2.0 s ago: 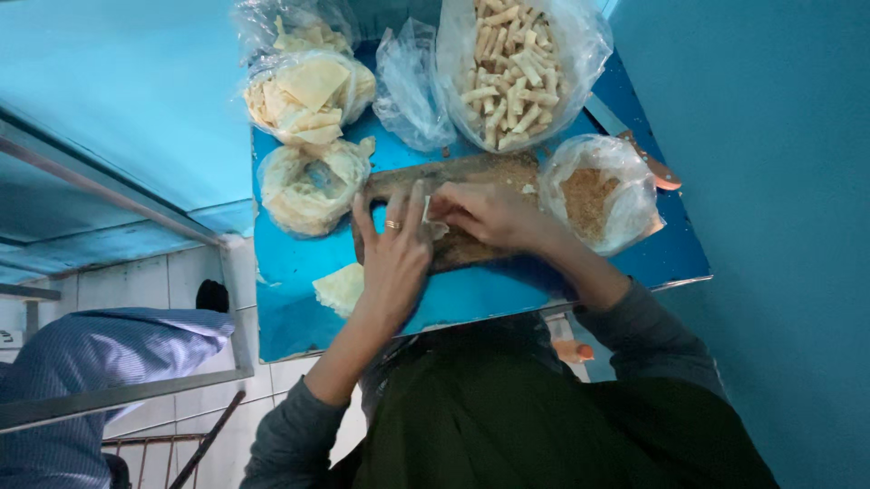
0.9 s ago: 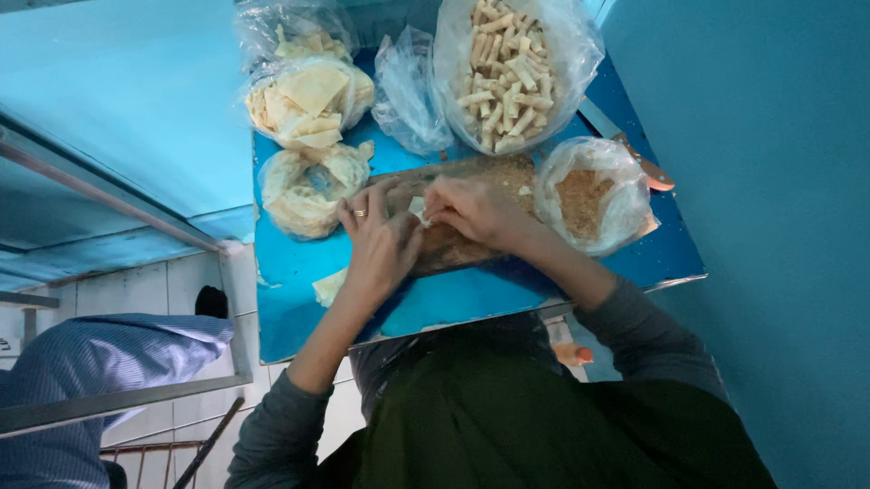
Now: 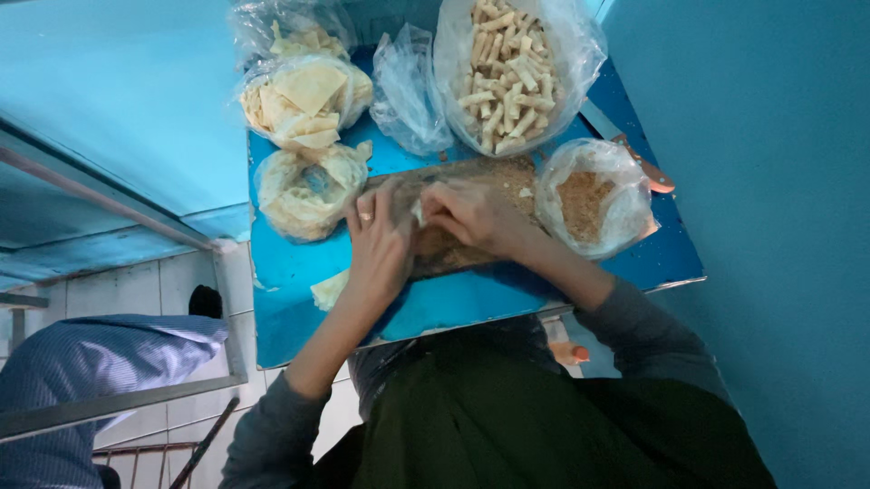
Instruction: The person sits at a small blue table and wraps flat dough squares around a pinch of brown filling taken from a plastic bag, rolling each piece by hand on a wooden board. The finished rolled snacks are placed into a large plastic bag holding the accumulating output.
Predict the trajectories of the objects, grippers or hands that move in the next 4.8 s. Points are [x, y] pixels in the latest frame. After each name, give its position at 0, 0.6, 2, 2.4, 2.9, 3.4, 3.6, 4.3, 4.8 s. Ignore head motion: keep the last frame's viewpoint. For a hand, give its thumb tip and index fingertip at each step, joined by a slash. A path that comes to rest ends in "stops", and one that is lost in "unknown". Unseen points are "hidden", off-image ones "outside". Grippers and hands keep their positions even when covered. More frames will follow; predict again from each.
pale dough square: [329, 291] [329, 291] [329, 291] [329, 291] [371, 300] [442, 288] [425, 243] [497, 196] [511, 201]
left hand: [414, 230]/[411, 210] [419, 239]/[413, 231] [339, 275]/[331, 256] [344, 301]/[324, 287] [341, 306]/[332, 299] [386, 312]/[380, 296] [363, 300]/[331, 264] [350, 306]/[338, 291] [358, 305]/[348, 291]
right hand: [431, 225]/[431, 208] [435, 242]/[437, 236] [423, 214]/[421, 200] [431, 232]/[414, 206] [495, 109]/[507, 60] [416, 320]/[384, 250] [401, 264]/[387, 232] [493, 207]/[499, 172] [516, 206]/[516, 181]

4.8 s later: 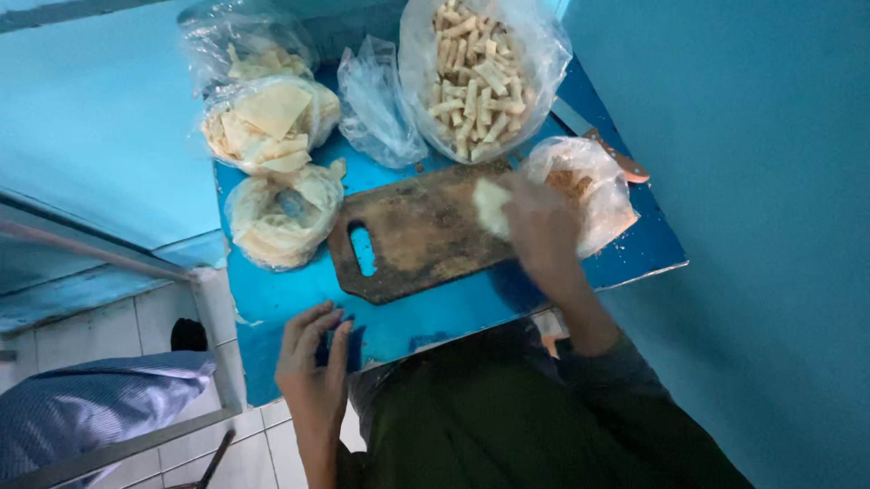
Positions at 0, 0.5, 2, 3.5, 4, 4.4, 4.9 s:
pale dough square: [492, 208] [427, 274] [343, 298] [421, 247] [440, 238] stops
left hand: [348, 325]/[336, 312] [403, 281]/[416, 270] [312, 317]/[315, 311] [409, 255]/[403, 244] [429, 256]/[416, 241] stops
right hand: [496, 207]/[494, 183] [430, 256]/[422, 229] [424, 256]/[413, 235] [430, 236]/[422, 211] [342, 197]/[310, 208] [339, 195]/[316, 216] [361, 201]/[337, 208]

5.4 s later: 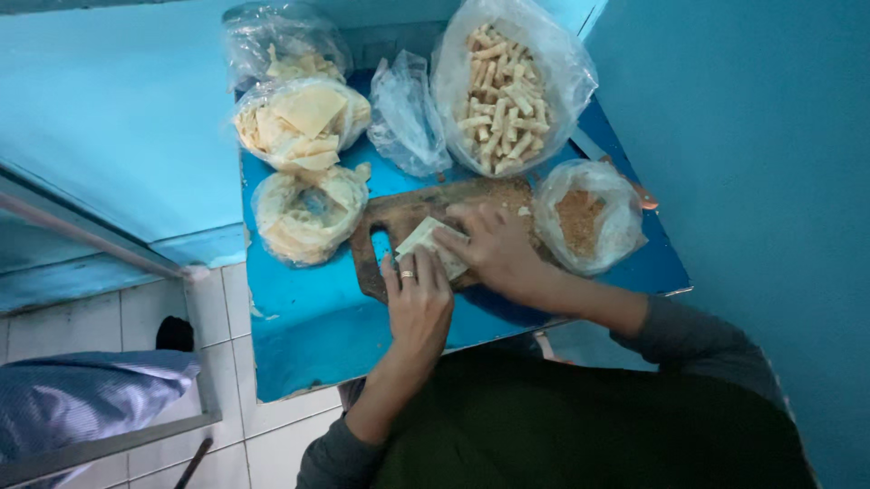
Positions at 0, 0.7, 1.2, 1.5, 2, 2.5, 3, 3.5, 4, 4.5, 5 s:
pale dough square: [438, 254] [438, 255] [429, 260] [425, 267] [422, 269] [418, 263] [430, 262] [433, 261] [429, 263] [432, 258] [423, 248]
left hand: [434, 276]/[426, 248] [430, 278]/[424, 253] [415, 280]/[416, 257] [400, 287]/[404, 260] [376, 278]/[362, 267] [397, 275]/[385, 267] [407, 271]/[400, 269] [411, 278]/[411, 248] [416, 277]/[413, 251] [411, 287]/[412, 271] [417, 265]/[412, 259]
right hand: [459, 265]/[438, 232] [452, 233]/[424, 210] [570, 215]/[560, 193] [559, 242]/[555, 191] [555, 256]/[574, 196] [430, 269]/[436, 213] [455, 268]/[447, 238] [458, 270]/[468, 218] [446, 270]/[454, 226] [450, 281]/[441, 243] [438, 258]/[437, 222]

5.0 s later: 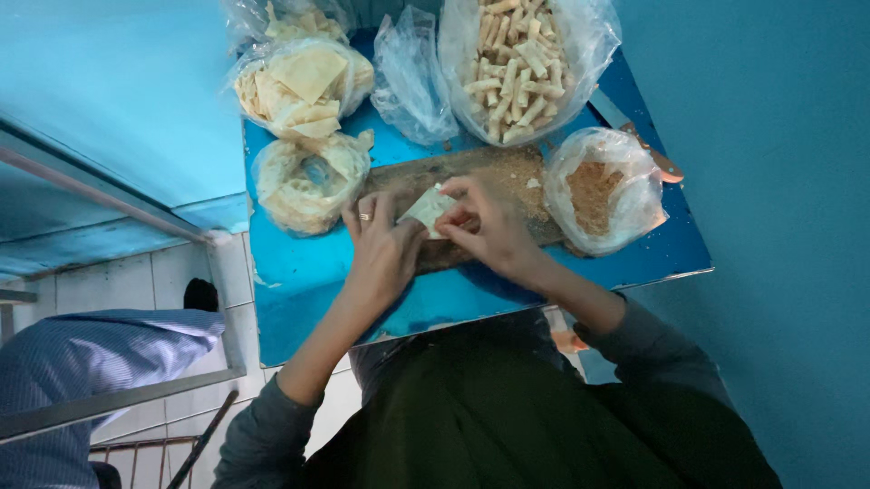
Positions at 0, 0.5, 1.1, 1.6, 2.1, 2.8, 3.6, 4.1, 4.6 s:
pale dough square: [430, 220] [431, 220] [431, 220] [430, 215] [423, 208] [424, 208] [434, 211] [451, 228] [455, 238]
left hand: [423, 238]/[419, 231] [418, 236]/[419, 224] [419, 238]/[417, 228] [421, 230]/[423, 220] [423, 230]/[426, 221] [413, 217]/[417, 200] [410, 221]/[396, 211] [458, 256]/[448, 239] [443, 239]/[462, 225]
right hand: [445, 231]/[445, 193] [443, 242]/[434, 225] [443, 244]/[435, 227] [439, 217]/[441, 201] [442, 219]/[441, 187] [437, 216]/[433, 188] [435, 195]/[431, 156] [463, 248]/[488, 177] [495, 243]/[511, 182]

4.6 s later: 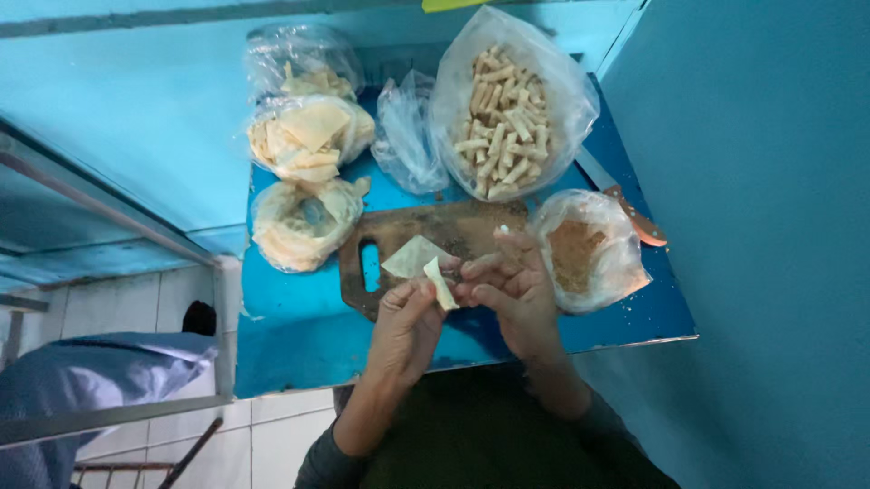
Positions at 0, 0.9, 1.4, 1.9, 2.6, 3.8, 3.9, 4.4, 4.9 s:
pale dough square: [440, 284] [452, 288] [463, 308] [459, 328] [455, 317] hidden hidden hidden hidden
pale dough square: [415, 257] [415, 257] [415, 257] [415, 257] [415, 257] [427, 261] [427, 261] [461, 254] [426, 277]
left hand: [427, 284]/[448, 272] [448, 298]/[456, 295] [459, 324]/[460, 311] [452, 336]/[452, 326] [450, 327]/[447, 318] [403, 266]/[396, 261] [400, 263]/[394, 255] [451, 244]/[449, 231] [412, 284]/[412, 266]
right hand: [479, 291]/[499, 234] [471, 307]/[506, 260] [482, 295]/[485, 242] [476, 324]/[471, 272] [466, 321]/[477, 278] [567, 270]/[577, 233] [559, 280]/[565, 250] [575, 251]/[598, 226] [443, 276]/[445, 256]

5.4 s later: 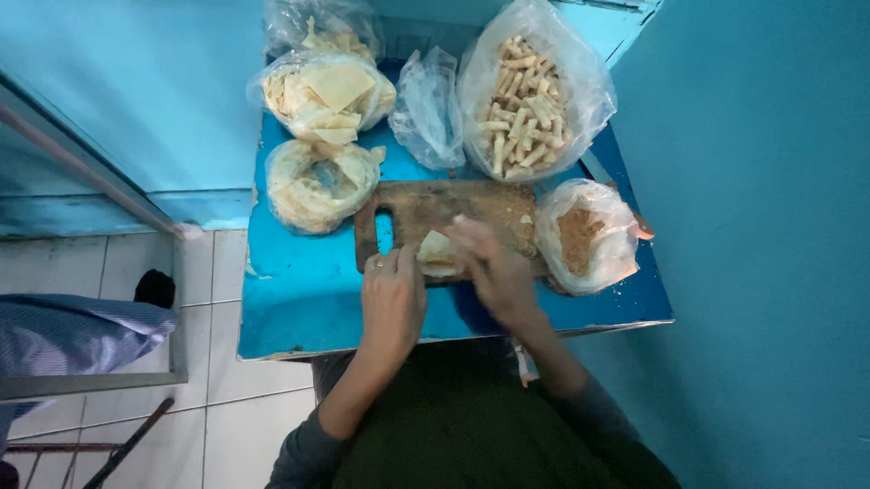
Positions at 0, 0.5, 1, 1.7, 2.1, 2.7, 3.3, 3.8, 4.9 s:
left hand: [412, 270]/[415, 246] [421, 275]/[429, 244] [425, 275]/[426, 261] [424, 264]/[419, 251] [423, 253]/[424, 234] [422, 253]/[419, 243] [421, 262]/[422, 251] [424, 260]/[423, 251] [422, 252]/[418, 240]
right hand: [460, 258]/[456, 228] [463, 262]/[472, 228] [452, 269]/[458, 241] [444, 261]/[444, 239] [441, 255]/[438, 235] [435, 249]/[437, 226] [441, 245]/[443, 226] [456, 252]/[459, 234] [440, 247]/[446, 229]

